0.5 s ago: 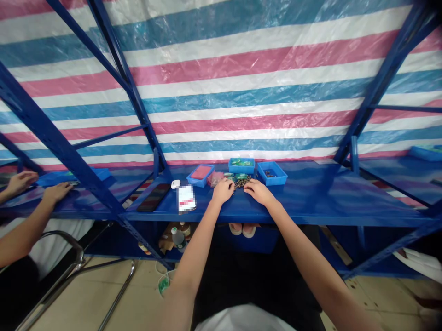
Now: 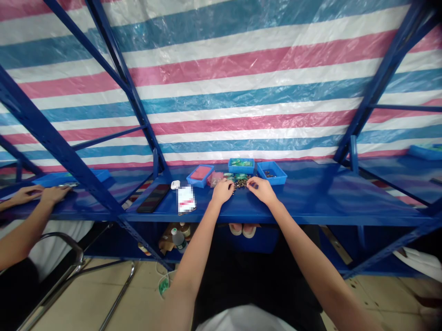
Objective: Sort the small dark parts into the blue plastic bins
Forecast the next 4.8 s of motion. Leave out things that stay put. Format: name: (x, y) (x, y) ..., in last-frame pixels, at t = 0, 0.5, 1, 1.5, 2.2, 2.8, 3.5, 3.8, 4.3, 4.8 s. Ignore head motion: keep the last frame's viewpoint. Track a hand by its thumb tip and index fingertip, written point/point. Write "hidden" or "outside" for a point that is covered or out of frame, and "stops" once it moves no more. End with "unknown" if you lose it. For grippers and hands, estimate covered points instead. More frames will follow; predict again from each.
right hand: (248, 185)/(247, 185) (249, 184)/(244, 183) (263, 176)/(261, 175) (246, 189)/(249, 189) (251, 188)/(249, 188) (249, 184)/(246, 184) (251, 182)/(248, 181) (247, 187)/(244, 186) (248, 184)/(248, 188) (250, 189)/(248, 190)

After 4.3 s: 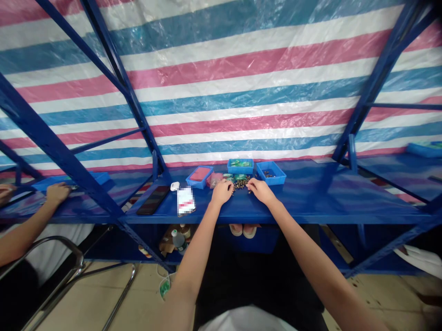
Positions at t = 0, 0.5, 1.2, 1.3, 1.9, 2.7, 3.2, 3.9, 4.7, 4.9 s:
right hand: (247, 185)/(247, 188) (249, 190)/(248, 191) (256, 182)/(260, 187) (253, 185)/(256, 187) (253, 192)/(247, 192) (249, 188)/(250, 189) (246, 186)/(249, 192) (245, 191)/(247, 190) (248, 188)/(246, 186) (249, 185)/(248, 185)

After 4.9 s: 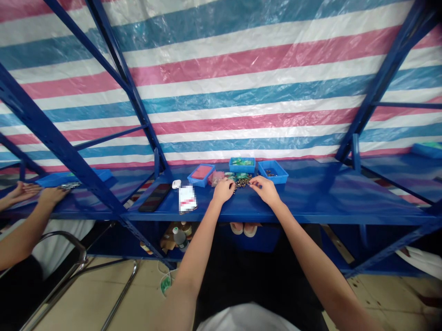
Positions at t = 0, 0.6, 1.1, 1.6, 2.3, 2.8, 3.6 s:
right hand: (251, 184)/(250, 183) (260, 177)/(257, 175) (247, 186)/(247, 188) (247, 188)/(251, 189) (251, 184)/(250, 184) (262, 175)/(264, 172) (244, 186)/(244, 187)

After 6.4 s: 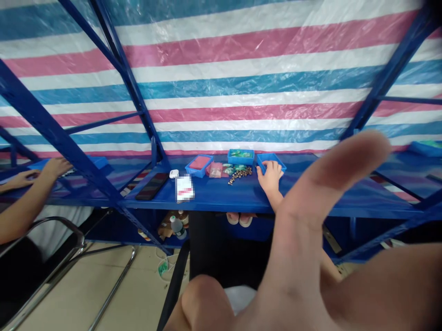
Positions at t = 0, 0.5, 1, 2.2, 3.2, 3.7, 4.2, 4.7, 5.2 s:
pink translucent plastic bag: (215, 170) (215, 170) (215, 170) hidden (242, 185) (242, 180) (241, 178) (241, 177) (241, 181)
right hand: (259, 167)/(263, 164) (260, 167)/(263, 164) (249, 172)/(249, 172) (247, 175)/(245, 178) (248, 173)/(245, 176) (253, 170)/(252, 177) (248, 175)/(249, 178) (249, 177)/(249, 180) (251, 178)/(250, 179)

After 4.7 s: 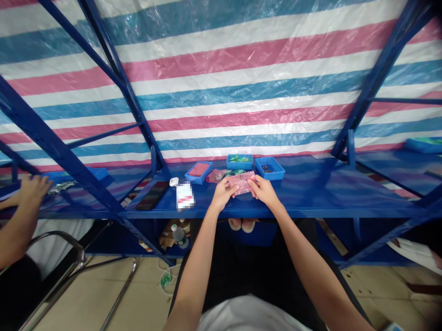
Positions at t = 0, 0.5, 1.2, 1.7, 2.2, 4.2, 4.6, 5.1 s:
pink translucent plastic bag: (241, 183) (241, 187) (239, 181) (227, 175) (197, 165) hidden (198, 170) (198, 170)
left hand: (240, 186)/(237, 180) (236, 188)/(237, 185) (239, 184)/(235, 183) (226, 178)/(224, 179) (195, 167)/(194, 166) unknown
right hand: (249, 182)/(249, 185) (251, 184)/(249, 185) (247, 184)/(248, 184) (249, 182)/(249, 180) (249, 181)/(249, 179) (250, 182)/(250, 188) (249, 182)/(250, 188) (242, 185)/(242, 180)

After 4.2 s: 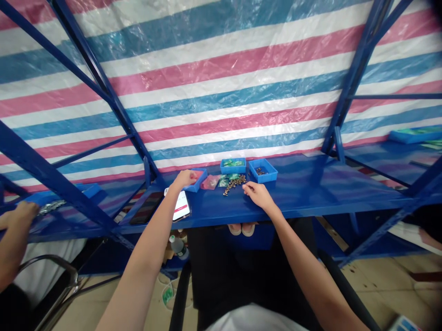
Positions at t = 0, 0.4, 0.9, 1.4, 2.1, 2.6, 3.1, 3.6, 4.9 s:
right hand: (244, 186)/(245, 192) (244, 186)/(245, 192) (237, 190)/(236, 185) (235, 184)/(235, 185) (237, 181)/(235, 182) (248, 174)/(246, 173) (242, 182)/(239, 180) (241, 185)/(240, 186) (257, 173)/(256, 172)

